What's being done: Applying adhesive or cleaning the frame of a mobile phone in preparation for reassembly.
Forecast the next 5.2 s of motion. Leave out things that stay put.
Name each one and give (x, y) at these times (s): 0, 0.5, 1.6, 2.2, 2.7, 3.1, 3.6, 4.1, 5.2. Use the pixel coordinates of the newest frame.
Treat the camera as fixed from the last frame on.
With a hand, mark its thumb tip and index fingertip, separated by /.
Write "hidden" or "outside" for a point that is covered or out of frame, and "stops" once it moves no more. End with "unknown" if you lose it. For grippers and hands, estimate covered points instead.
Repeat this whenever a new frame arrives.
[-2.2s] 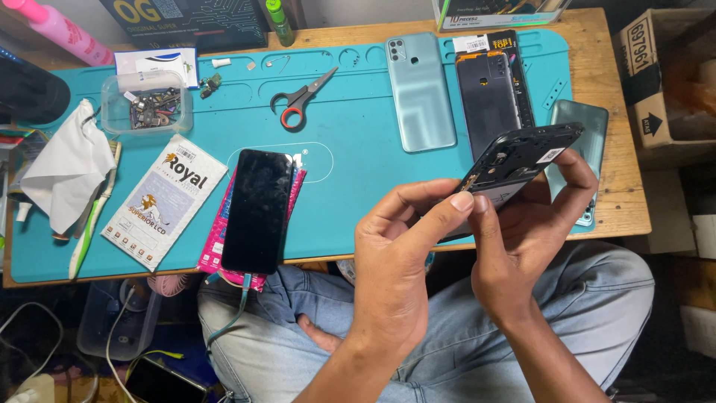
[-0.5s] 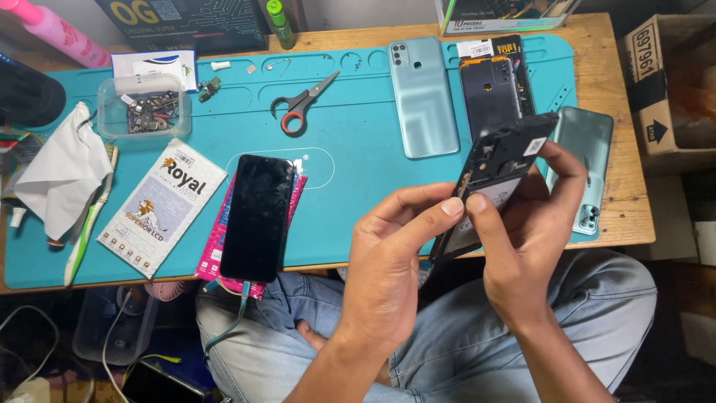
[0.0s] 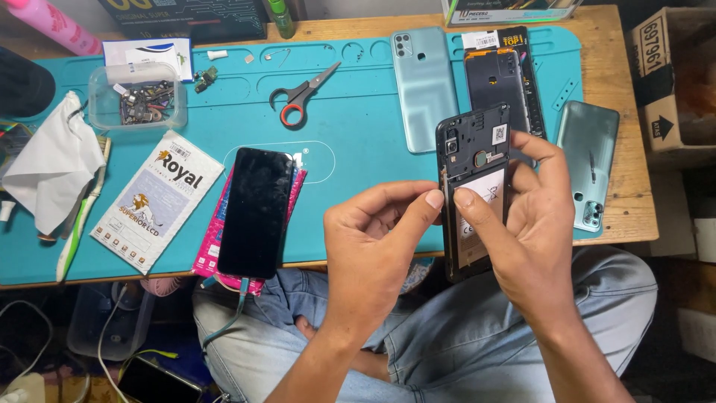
black smartphone with back cover removed: (474, 190) (475, 191) (474, 190) (472, 192) (461, 203) (455, 200) (454, 199) stops
left hand: (438, 196)/(441, 189) (437, 196)/(439, 193) (436, 196)/(438, 192) (434, 196)/(438, 196) (431, 196)/(435, 203) (429, 188)/(433, 195) (427, 190)/(431, 195) (424, 190)/(428, 198) (424, 191)/(426, 198)
right hand: (462, 192)/(505, 139) (461, 194)/(506, 140) (460, 195)/(506, 140) (459, 198)/(504, 139) (459, 194)/(463, 147) (454, 187)/(452, 145) (451, 187)/(455, 143) stops

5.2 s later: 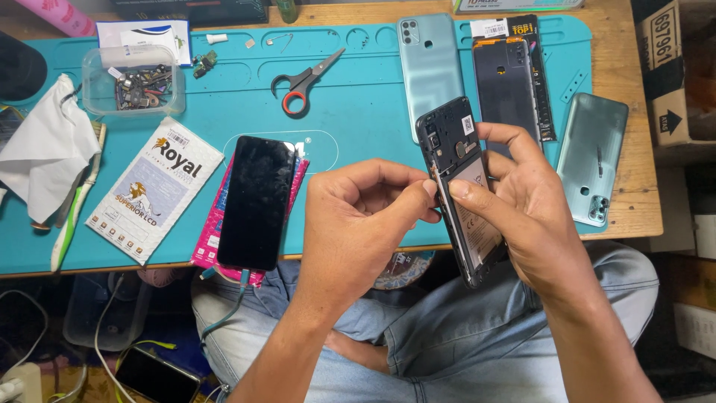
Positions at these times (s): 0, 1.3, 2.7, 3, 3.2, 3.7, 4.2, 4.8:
black smartphone with back cover removed: (460, 189) (468, 183) (483, 149) (491, 144) (495, 145) (498, 143) (492, 143) (469, 175)
left hand: (434, 184)/(436, 191) (450, 187)/(455, 173) (457, 175)/(458, 161) (460, 170)/(460, 161) (462, 170)/(460, 163) (464, 169)/(461, 164) (461, 171)/(464, 161) (445, 167)/(453, 171)
right hand: (457, 183)/(467, 130) (470, 181)/(477, 131) (477, 175)/(510, 122) (475, 176)/(519, 119) (472, 175)/(524, 119) (474, 174)/(529, 119) (475, 174)/(518, 117) (470, 173)/(473, 115)

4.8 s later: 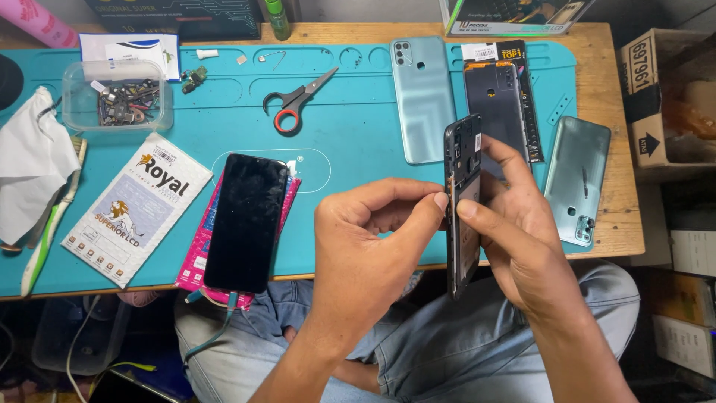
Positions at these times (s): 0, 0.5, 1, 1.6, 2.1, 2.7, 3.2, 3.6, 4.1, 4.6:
black smartphone with back cover removed: (463, 201) (462, 200) (462, 199) (464, 198) (456, 210) (516, 205) (529, 212) (531, 211) (482, 211) (448, 201)
left hand: (440, 195)/(449, 199) (437, 195)/(446, 198) (435, 197)/(444, 197) (437, 195)/(446, 196) (437, 199)/(448, 201) (399, 219)/(409, 209) (399, 229)/(441, 199) (406, 231)/(445, 211) (403, 212)/(390, 178) (385, 215)/(378, 186)
right hand: (464, 200)/(466, 139) (462, 201)/(472, 134) (460, 201)/(472, 133) (462, 202)/(478, 136) (461, 203)/(448, 152) (529, 191)/(523, 159) (544, 205)/(544, 172) (545, 205)/(547, 171) (482, 204)/(494, 155) (439, 198)/(465, 147)

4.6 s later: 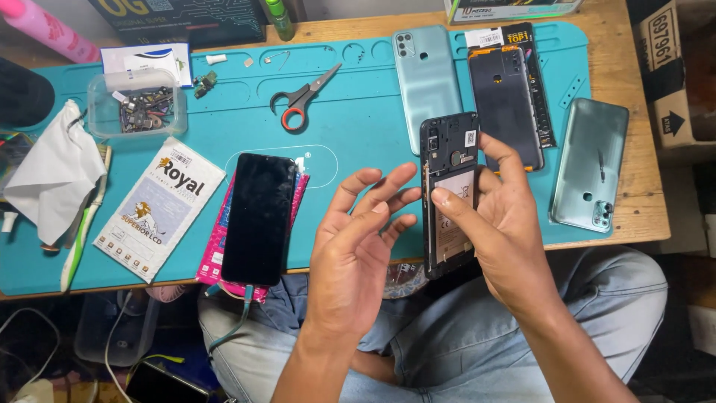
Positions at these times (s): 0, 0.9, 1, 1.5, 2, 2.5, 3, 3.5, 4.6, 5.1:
black smartphone with back cover removed: (451, 193) (452, 192) (452, 192) (451, 192) (452, 190) (457, 186) (458, 185) (459, 185) (471, 195) (460, 207)
left hand: (386, 207)/(379, 180) (396, 208)/(389, 186) (396, 208)/(390, 187) (397, 210)/(388, 188) (395, 213)/(390, 193) (402, 218)/(402, 197) (400, 219)/(398, 194) (406, 221)/(406, 195) (413, 229)/(417, 203) (417, 202)/(425, 178)
right hand: (441, 189)/(467, 137) (440, 191)/(474, 134) (440, 191)/(474, 135) (439, 191)/(476, 133) (438, 192)/(477, 131) (439, 190)/(487, 131) (442, 190)/(488, 131) (441, 190)/(491, 132) (458, 197)/(494, 135) (469, 200)/(459, 152)

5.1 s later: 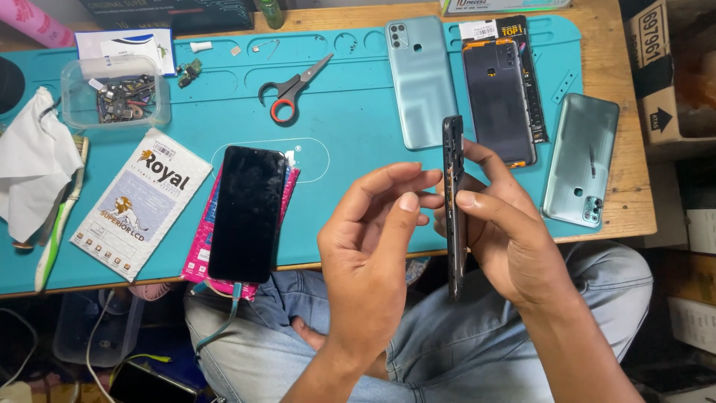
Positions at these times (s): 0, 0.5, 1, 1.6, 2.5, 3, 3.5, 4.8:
black smartphone with back cover removed: (454, 203) (455, 193) (461, 187) (482, 160) (490, 160) (471, 188) (464, 205) (461, 170)
left hand: (412, 197)/(420, 173) (425, 182)/(433, 181) (437, 183)/(436, 171) (461, 179)/(460, 164) (463, 182)/(464, 170) (454, 184)/(460, 167) (441, 186)/(451, 188) (450, 246)/(424, 167)
right hand: (464, 195)/(454, 146) (454, 195)/(468, 134) (454, 191)/(480, 127) (467, 189)/(511, 129) (468, 193)/(523, 130) (476, 191)/(489, 133) (469, 200)/(458, 146) (495, 154)/(492, 90)

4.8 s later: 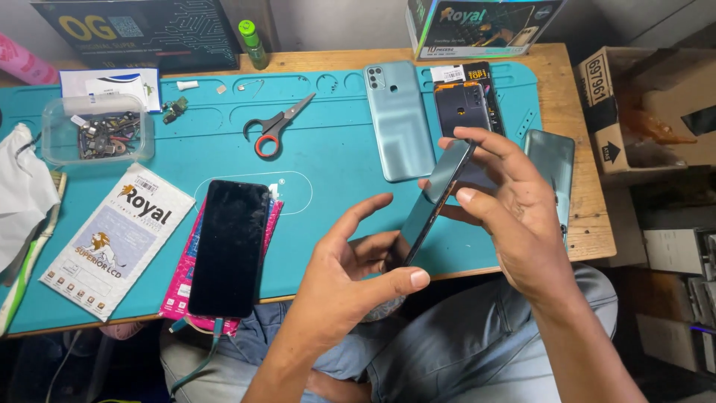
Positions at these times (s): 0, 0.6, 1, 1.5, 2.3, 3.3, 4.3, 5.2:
left hand: (424, 276)/(399, 200) (415, 268)/(409, 213) (406, 270)/(406, 215) (404, 273)/(405, 214) stops
right hand: (461, 190)/(456, 132) (448, 184)/(447, 132) (439, 184)/(435, 135) (437, 186)/(433, 134) (439, 189)/(436, 135) (438, 188)/(439, 136) (438, 191)/(441, 140) (438, 191)/(441, 142)

